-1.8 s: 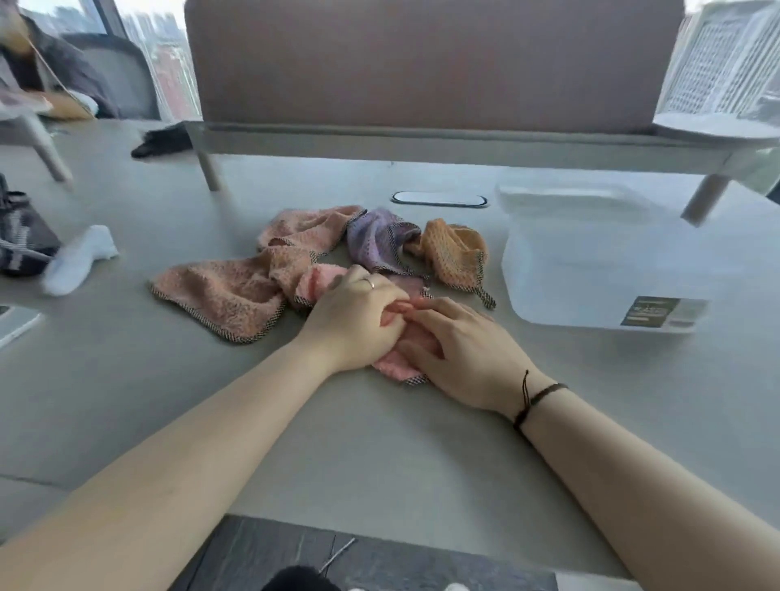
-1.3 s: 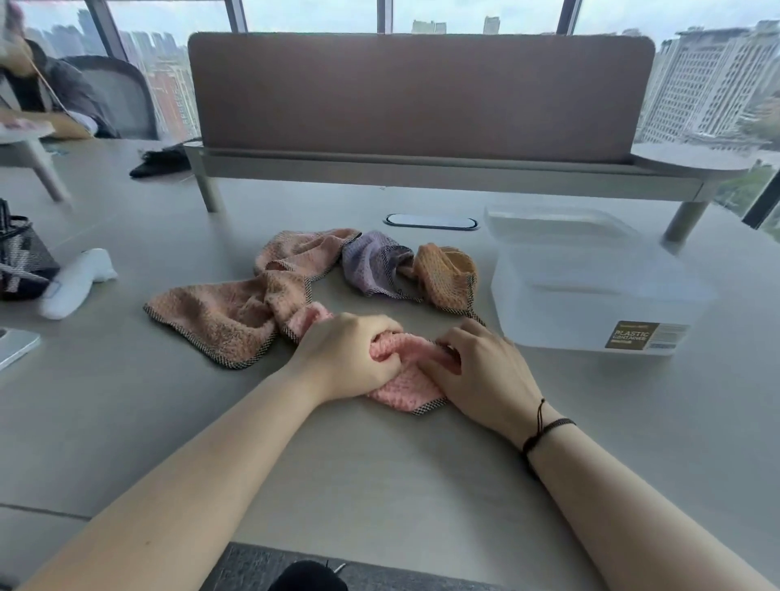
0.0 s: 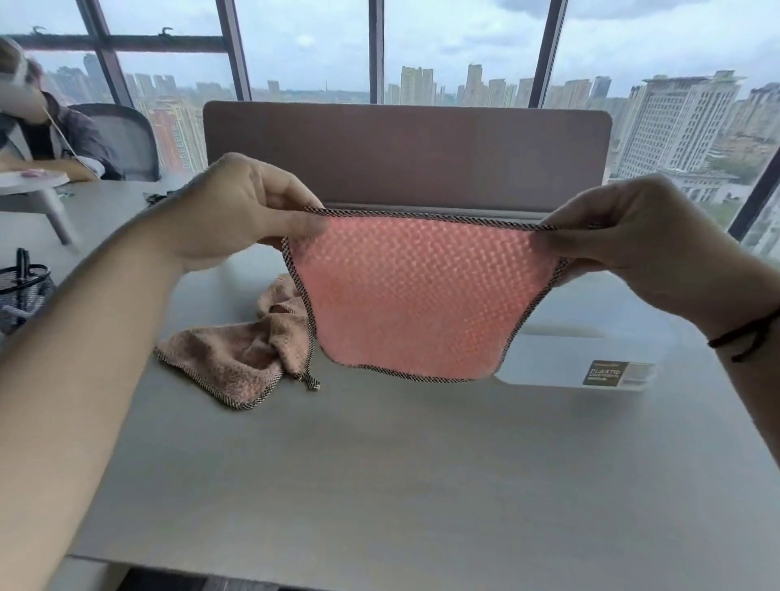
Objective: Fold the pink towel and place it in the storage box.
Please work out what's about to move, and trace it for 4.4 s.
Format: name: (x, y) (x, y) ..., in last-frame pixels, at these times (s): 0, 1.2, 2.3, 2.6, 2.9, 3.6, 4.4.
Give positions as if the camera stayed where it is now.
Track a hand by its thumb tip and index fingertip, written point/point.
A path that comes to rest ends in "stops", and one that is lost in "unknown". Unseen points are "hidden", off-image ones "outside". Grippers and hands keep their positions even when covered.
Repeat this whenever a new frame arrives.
pink towel: (420, 292) (408, 425) (403, 430) (405, 415) (413, 403) (410, 400) (405, 399)
left hand: (328, 232)/(330, 223) (335, 355)/(338, 349) (354, 400)/(350, 387) (377, 408)/(363, 396) (395, 489)/(399, 440) (367, 378)/(369, 378) (356, 394)/(351, 373)
right hand: (538, 244)/(533, 240) (487, 377)/(475, 369) (429, 471)/(452, 450) (422, 463)/(438, 460) (431, 423)/(448, 438) (429, 485)/(432, 399) (467, 400)/(505, 425)

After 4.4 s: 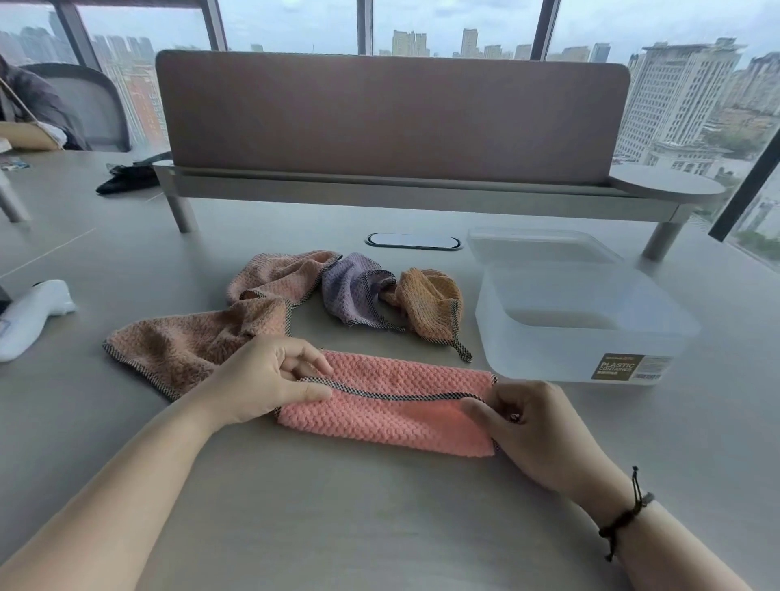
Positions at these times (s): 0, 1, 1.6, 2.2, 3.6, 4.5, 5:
pink towel: (392, 403) (385, 442) (393, 451) (397, 460) (391, 436) (397, 413) (398, 415)
left hand: (334, 400)/(331, 372) (377, 408)/(384, 378) (392, 487)/(394, 380) (403, 469)/(403, 360) (361, 520)/(356, 484) (377, 431)/(373, 436) (375, 445)/(374, 421)
right hand: (464, 403)/(508, 432) (406, 444)/(422, 365) (416, 500)/(413, 373) (390, 491)/(410, 359) (445, 473)/(419, 473) (436, 454)/(440, 412) (451, 452)/(448, 448)

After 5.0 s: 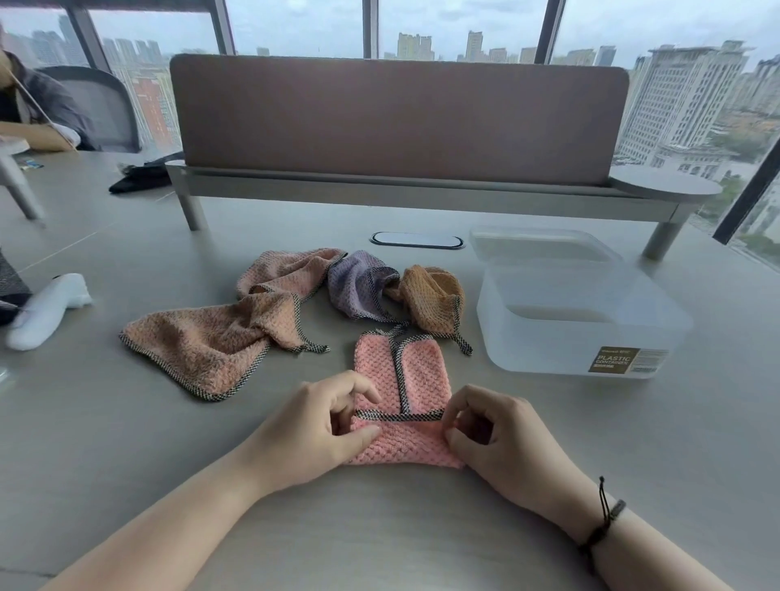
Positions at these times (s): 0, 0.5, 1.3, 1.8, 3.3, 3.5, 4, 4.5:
pink towel: (401, 402) (401, 403) (404, 392) (402, 394) (414, 396) (405, 385) (399, 384) (395, 394)
left hand: (379, 430)/(378, 407) (380, 446)/(384, 426) (375, 416)/(374, 414) (372, 385)/(363, 394) (383, 423)/(396, 390) (377, 386)/(377, 380) (388, 357)/(361, 346) (406, 371)/(374, 317)
right hand: (451, 438)/(449, 433) (420, 477)/(420, 429) (439, 425)/(434, 402) (428, 408)/(441, 396) (443, 444)/(432, 405) (432, 417)/(435, 399) (418, 373)/(432, 367) (402, 405)/(448, 418)

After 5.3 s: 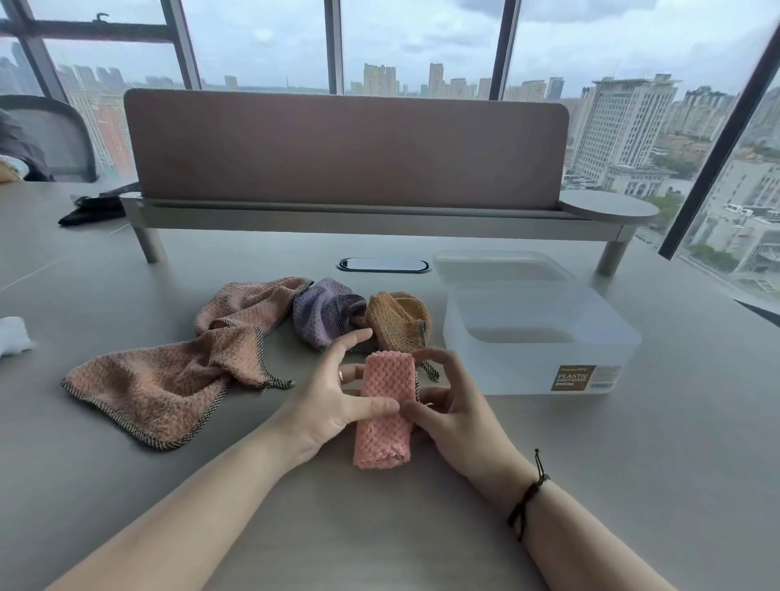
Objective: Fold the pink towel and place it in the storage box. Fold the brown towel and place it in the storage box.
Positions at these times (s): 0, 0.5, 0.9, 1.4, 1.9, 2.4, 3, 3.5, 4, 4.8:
pink towel: (386, 409) (398, 399) (494, 291) (474, 337) (473, 325) stops
orange-brown towel: (397, 320) (397, 320) (397, 320) (397, 320) (399, 319) (381, 359) (391, 371) (391, 387) (356, 466) (364, 472)
left hand: (400, 411)/(375, 334) (398, 398)/(382, 332) (380, 361)/(376, 353) (371, 358)/(376, 359) (338, 360)/(349, 340) (378, 414)/(390, 377) (393, 427)/(373, 364) (320, 342)/(341, 338) (280, 361)/(288, 331) (298, 369)/(291, 358)
right hand: (398, 402)/(408, 359) (414, 416)/(396, 386) (515, 296)/(496, 281) (492, 336)/(481, 345) (353, 372)/(370, 351) (379, 423)/(374, 394) (422, 371)/(428, 378) (432, 375)/(448, 374) (457, 317)/(475, 332) (447, 378)/(444, 376)

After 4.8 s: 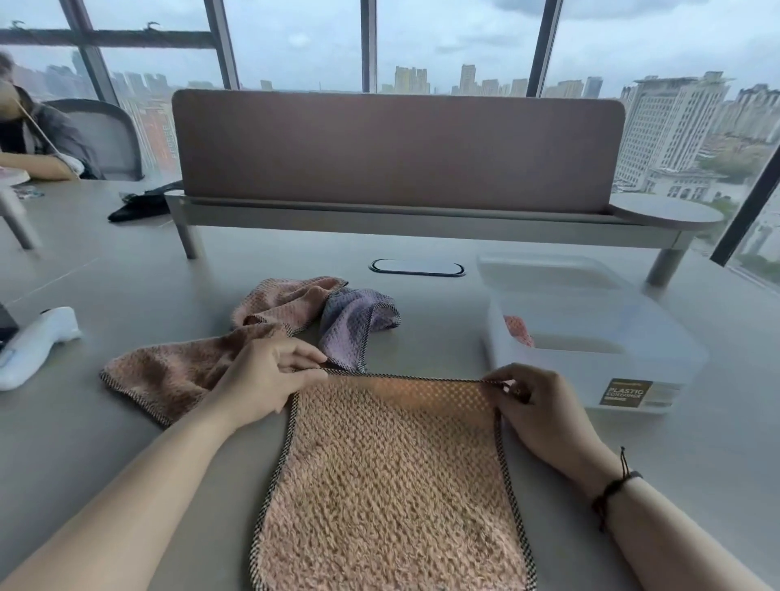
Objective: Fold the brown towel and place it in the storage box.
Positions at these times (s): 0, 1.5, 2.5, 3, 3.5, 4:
left hand: (331, 374)/(324, 362) (356, 398)/(361, 389) (395, 459)/(406, 400) (385, 448)/(386, 444) (397, 510)/(409, 419) (399, 545)/(414, 426)
right hand: (485, 391)/(483, 390) (478, 403)/(490, 408) (490, 437)/(487, 438) (502, 463)/(486, 464) (405, 550)/(411, 421) (424, 565)/(412, 455)

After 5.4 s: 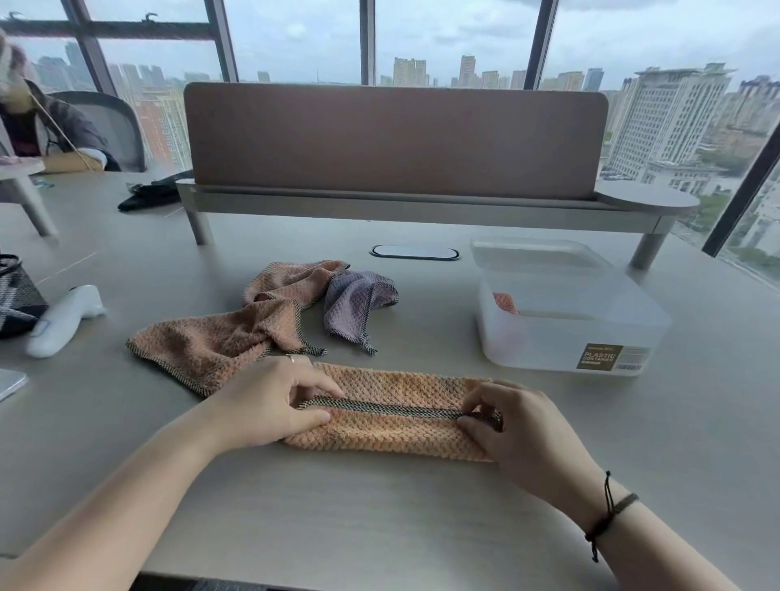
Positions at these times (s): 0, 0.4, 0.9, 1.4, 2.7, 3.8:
orange-brown towel: (392, 414) (397, 418) (405, 443) (411, 428) (406, 425) (418, 412)
left hand: (333, 419)/(344, 398) (352, 434)/(355, 417) (397, 438)/(408, 386) (409, 445)/(415, 359) (372, 542)/(391, 472) (392, 436)/(387, 433)
right hand: (457, 422)/(464, 413) (412, 444)/(452, 453) (412, 456)/(406, 369) (430, 488)/(417, 369) (451, 474)/(432, 468) (448, 438)/(464, 430)

